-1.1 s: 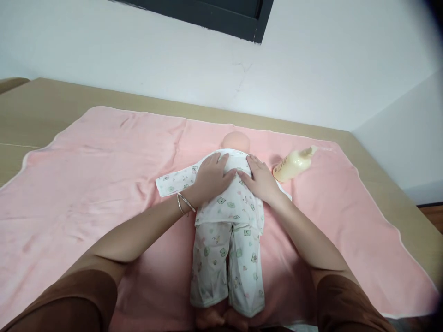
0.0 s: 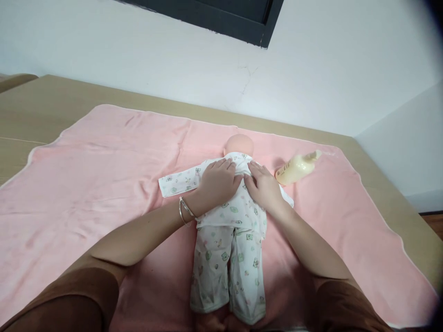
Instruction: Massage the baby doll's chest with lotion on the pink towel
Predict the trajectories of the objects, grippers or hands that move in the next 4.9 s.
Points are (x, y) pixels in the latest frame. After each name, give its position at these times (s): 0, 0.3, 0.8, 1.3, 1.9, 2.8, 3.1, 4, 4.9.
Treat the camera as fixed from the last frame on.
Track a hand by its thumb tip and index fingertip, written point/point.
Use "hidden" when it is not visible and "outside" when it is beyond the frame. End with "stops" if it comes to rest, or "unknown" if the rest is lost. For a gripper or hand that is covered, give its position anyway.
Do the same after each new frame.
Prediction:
left hand: (239, 174)/(234, 166) (238, 172)/(233, 157) (238, 172)/(233, 157) (237, 183)/(239, 169) (236, 185)/(238, 168) (240, 181)/(236, 165) (241, 178)/(236, 162) (238, 173)/(235, 158) (239, 181)/(237, 172)

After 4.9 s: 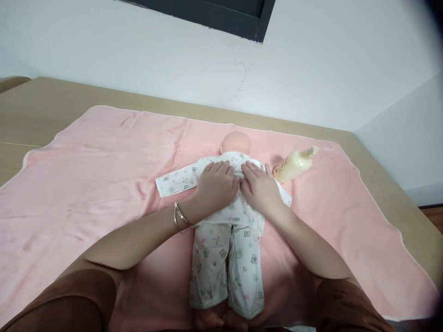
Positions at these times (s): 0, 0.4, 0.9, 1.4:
left hand: (236, 180)/(234, 171) (237, 179)/(236, 171) (236, 178)/(235, 168) (233, 167)/(232, 159)
right hand: (243, 180)/(239, 166) (240, 187)/(235, 171) (242, 178)/(238, 166) (242, 170)/(240, 159)

